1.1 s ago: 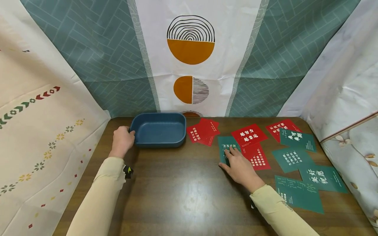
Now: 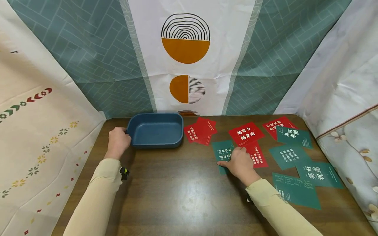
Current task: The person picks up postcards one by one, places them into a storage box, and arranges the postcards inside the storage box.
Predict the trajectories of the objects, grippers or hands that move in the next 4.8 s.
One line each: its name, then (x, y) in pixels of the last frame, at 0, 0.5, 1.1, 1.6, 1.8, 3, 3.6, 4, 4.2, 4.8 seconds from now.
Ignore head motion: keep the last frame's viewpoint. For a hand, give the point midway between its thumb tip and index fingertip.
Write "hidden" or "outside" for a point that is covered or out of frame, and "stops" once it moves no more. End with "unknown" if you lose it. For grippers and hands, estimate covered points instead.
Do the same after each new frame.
green postcard with three lines of white text: (226, 156) (226, 157) (226, 155) (227, 154) (226, 149) (217, 139) (202, 136) (187, 129) (173, 128) (162, 133)
right hand: (226, 161) (227, 158) (228, 152) (230, 147) (230, 143) (220, 127) (205, 125) (189, 120) (175, 119) (163, 124)

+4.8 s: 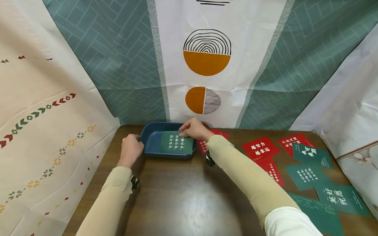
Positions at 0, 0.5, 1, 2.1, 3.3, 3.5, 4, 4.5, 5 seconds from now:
right hand: (177, 134) (174, 134) (173, 138) (174, 141) (205, 132) (222, 138) (259, 140) (265, 143) (265, 145)

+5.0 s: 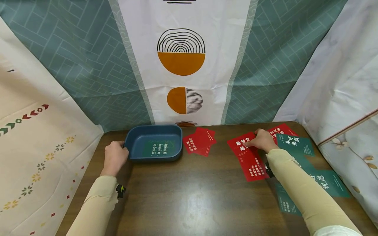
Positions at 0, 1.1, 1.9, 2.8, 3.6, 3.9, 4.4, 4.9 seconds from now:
red postcard with two lines of large white characters: (244, 144) (244, 146) (245, 148) (240, 153) (224, 136) (212, 130) (188, 130) (162, 137)
right hand: (250, 139) (250, 142) (252, 138) (241, 139) (232, 128) (223, 123) (198, 125) (171, 129)

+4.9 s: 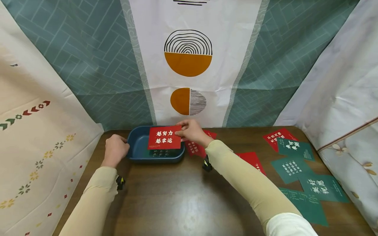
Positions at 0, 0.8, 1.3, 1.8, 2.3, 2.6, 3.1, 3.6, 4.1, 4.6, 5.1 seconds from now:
red postcard with two lines of large white characters: (165, 138) (159, 147) (160, 148) stops
red postcard with four lines of small white text: (252, 162) (252, 162) (252, 162) (252, 162) (252, 162) (252, 162) (252, 162) (252, 162) (252, 162) (262, 172) (261, 173)
right hand: (174, 130) (167, 139) (167, 143) (167, 146) (168, 147) (167, 145) (178, 131) (223, 137) (243, 155) (244, 160) (245, 161)

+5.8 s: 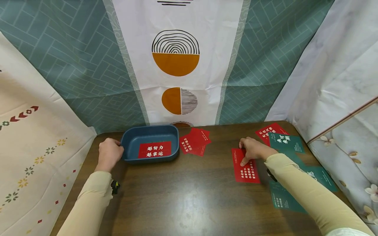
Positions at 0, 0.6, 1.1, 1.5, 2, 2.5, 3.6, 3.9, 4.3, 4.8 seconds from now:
red postcard with four lines of small white text: (245, 165) (244, 163) (239, 159) (240, 157) (239, 161) (240, 162) (236, 143) (233, 135) (227, 128) (215, 123)
right hand: (239, 156) (238, 153) (241, 149) (242, 146) (244, 146) (243, 149) (243, 135) (243, 130) (238, 125) (228, 120)

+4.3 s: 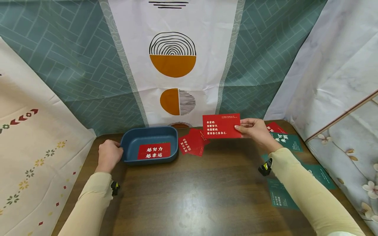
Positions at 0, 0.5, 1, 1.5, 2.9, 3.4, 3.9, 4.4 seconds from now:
red postcard with four lines of small white text: (223, 127) (212, 121) (191, 122) (177, 124) (154, 143) (154, 147) (153, 150) (151, 151)
right hand: (236, 124) (225, 120) (205, 121) (190, 122) (159, 137) (161, 139) (162, 141) (162, 144)

